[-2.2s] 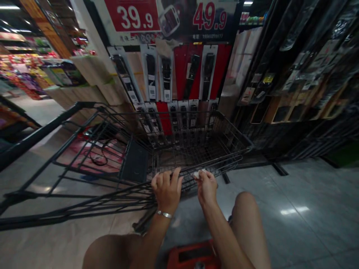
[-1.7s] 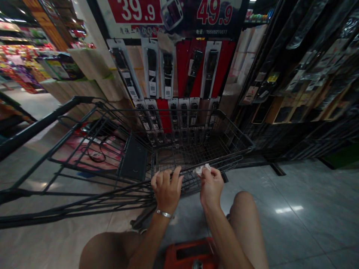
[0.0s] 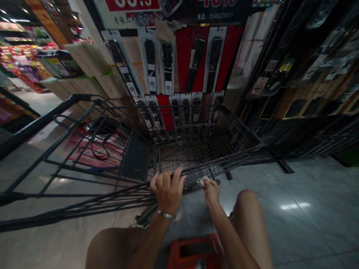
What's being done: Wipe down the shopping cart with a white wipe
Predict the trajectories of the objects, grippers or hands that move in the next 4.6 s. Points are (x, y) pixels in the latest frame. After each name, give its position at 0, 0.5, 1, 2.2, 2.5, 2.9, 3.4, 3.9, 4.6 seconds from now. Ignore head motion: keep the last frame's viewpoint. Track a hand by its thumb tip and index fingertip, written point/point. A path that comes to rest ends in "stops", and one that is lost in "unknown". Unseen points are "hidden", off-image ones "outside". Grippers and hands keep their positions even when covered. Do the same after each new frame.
crumpled white wipe: (203, 181) (201, 180) (200, 176) (192, 181) (195, 182) (198, 184) (195, 181) (192, 179) (197, 182)
right hand: (204, 178)/(206, 180) (203, 177)/(206, 178) (203, 173)/(206, 174) (194, 183)/(190, 179) (197, 185)/(194, 184) (198, 181)/(201, 182) (195, 179)/(198, 180) (193, 176)/(196, 176) (199, 180)/(201, 182)

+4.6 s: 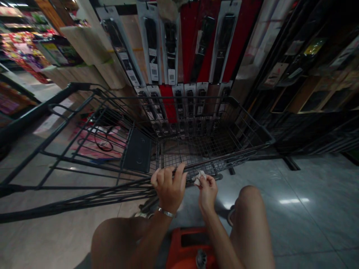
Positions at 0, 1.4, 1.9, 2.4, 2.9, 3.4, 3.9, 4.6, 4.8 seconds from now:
crumpled white wipe: (200, 177) (202, 177) (197, 177) (191, 176) (191, 177) (196, 178) (198, 180) (196, 180) (194, 178)
left hand: (185, 171)/(183, 164) (184, 171)/(183, 165) (168, 192)/(169, 182) (171, 190)/(166, 179) (177, 181)/(178, 182) (179, 180)/(181, 181) (170, 197)/(172, 183) (162, 199)/(168, 188) (162, 198)/(168, 187)
right hand: (202, 176)/(204, 177) (203, 174)/(207, 173) (201, 177)/(203, 179) (195, 177)/(199, 175) (194, 179)/(193, 176) (199, 183)/(200, 181) (198, 178)/(202, 180) (195, 178)/(198, 180) (191, 177)/(194, 179)

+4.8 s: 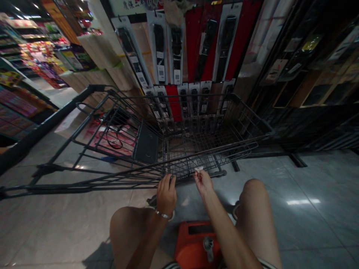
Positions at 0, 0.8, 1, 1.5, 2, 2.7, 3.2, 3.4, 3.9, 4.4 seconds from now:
crumpled white wipe: (199, 170) (190, 165) (192, 168) (192, 173) (193, 171) (184, 168) (182, 167) (183, 164) (188, 164) (203, 164)
left hand: (171, 186)/(176, 177) (156, 170)/(153, 158) (156, 169)/(154, 159) (161, 166)/(154, 161) (161, 166)/(156, 161) (161, 167)/(156, 162) (159, 165)/(154, 165) (159, 164)/(153, 164) (165, 163)/(161, 164) (179, 163)/(175, 164)
right hand: (196, 168)/(200, 170) (192, 167)/(196, 165) (193, 169)/(197, 169) (195, 173)/(198, 174) (191, 169)/(195, 171) (184, 165)/(188, 167) (183, 163)/(186, 165) (183, 163)/(185, 164) (186, 163)/(190, 164) (202, 164)/(204, 166)

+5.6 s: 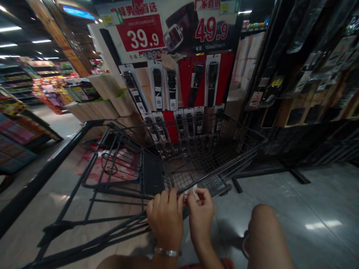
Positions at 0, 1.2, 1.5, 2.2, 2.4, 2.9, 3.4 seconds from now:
crumpled white wipe: (192, 193) (205, 196) (206, 196) (207, 197) (206, 198) (197, 200) (190, 196)
right hand: (191, 192)/(193, 194) (206, 193)/(207, 196) (206, 192)/(208, 196) (207, 190)/(209, 196) (204, 192)/(207, 199) (197, 198)/(199, 201) (189, 194)/(192, 196)

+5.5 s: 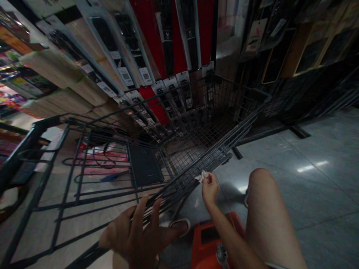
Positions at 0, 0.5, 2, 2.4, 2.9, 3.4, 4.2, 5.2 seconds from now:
crumpled white wipe: (202, 176) (196, 181) (177, 192) (186, 187) (199, 180) (203, 179) (196, 182) (156, 210)
left hand: (175, 211)/(157, 198) (154, 202)/(149, 196) (153, 203)/(147, 196) (156, 203)/(149, 197) (162, 207)/(158, 200) (167, 210)/(156, 198) (155, 202)/(148, 195) (129, 234)/(107, 234)
right hand: (205, 177)/(205, 173) (194, 179)/(197, 179) (175, 199)/(176, 193) (183, 194)/(184, 189) (197, 182)/(199, 181) (201, 179)/(203, 179) (190, 182)/(193, 185) (144, 215)/(150, 213)

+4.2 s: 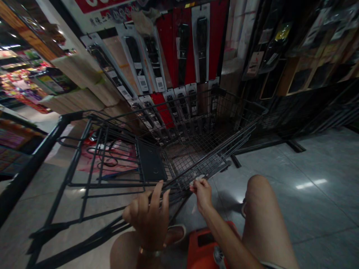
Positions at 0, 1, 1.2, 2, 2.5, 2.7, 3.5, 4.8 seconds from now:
crumpled white wipe: (198, 180) (168, 194) (169, 192) (187, 187) (190, 188) (193, 185) (201, 183) (183, 186)
left hand: (165, 190)/(160, 183) (142, 215)/(127, 209) (148, 207)/(137, 202) (152, 200)/(145, 199) (154, 200)/(146, 197) (158, 200)/(149, 196) (154, 200)/(142, 198) (149, 200)/(143, 198)
right hand: (193, 179)/(195, 183) (158, 196)/(162, 197) (163, 195)/(164, 197) (186, 187)/(187, 189) (188, 188)/(189, 189) (193, 185)/(193, 186) (200, 182)/(201, 182) (183, 185)/(188, 190)

